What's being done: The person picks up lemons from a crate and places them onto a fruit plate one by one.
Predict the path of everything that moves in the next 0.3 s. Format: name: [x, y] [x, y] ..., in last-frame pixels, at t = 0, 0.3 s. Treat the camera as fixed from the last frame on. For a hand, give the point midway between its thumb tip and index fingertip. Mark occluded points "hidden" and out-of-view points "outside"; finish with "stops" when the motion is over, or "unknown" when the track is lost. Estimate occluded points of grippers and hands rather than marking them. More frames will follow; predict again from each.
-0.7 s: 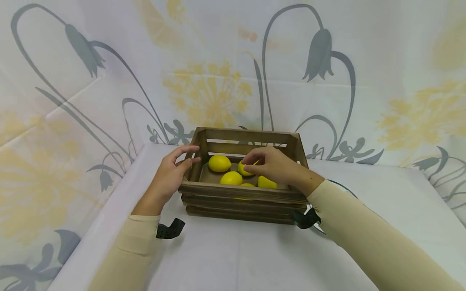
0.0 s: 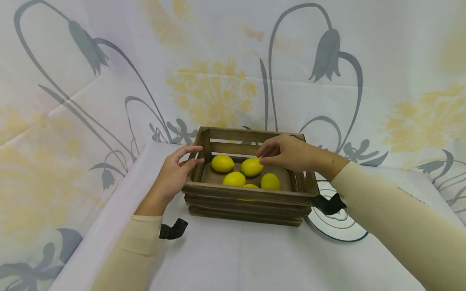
right hand: [260, 160] [259, 149]

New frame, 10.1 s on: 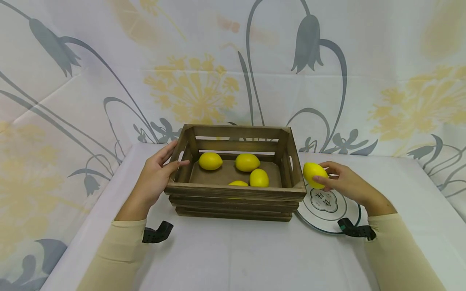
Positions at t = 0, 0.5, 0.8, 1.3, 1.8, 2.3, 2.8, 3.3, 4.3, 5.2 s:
yellow lemon: [315, 175] [317, 181] [316, 181] [315, 182] [315, 183] [315, 183] [315, 182] [316, 182] [313, 185] [313, 185]
right hand: [315, 174] [316, 180] [315, 180] [314, 181] [314, 181] [314, 181] [313, 180] [314, 180] [327, 151] [276, 157]

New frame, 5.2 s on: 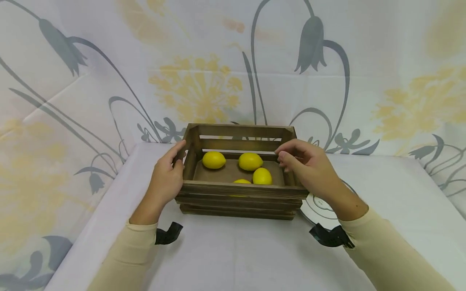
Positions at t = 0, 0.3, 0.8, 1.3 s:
right hand: [280, 156] [264, 155] [253, 137] [238, 124]

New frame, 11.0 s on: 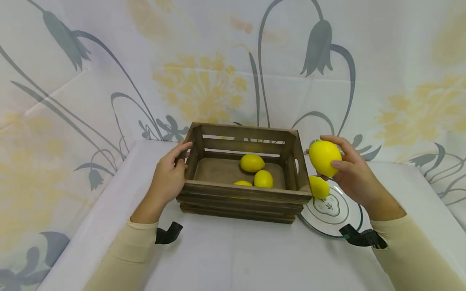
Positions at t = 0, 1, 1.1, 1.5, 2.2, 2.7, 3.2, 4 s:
yellow lemon: [325, 158] [335, 172] [338, 171] [339, 172] [341, 179] [338, 183] [336, 185] [331, 187]
right hand: [327, 150] [335, 164] [337, 164] [339, 164] [339, 171] [336, 176] [334, 178] [327, 179]

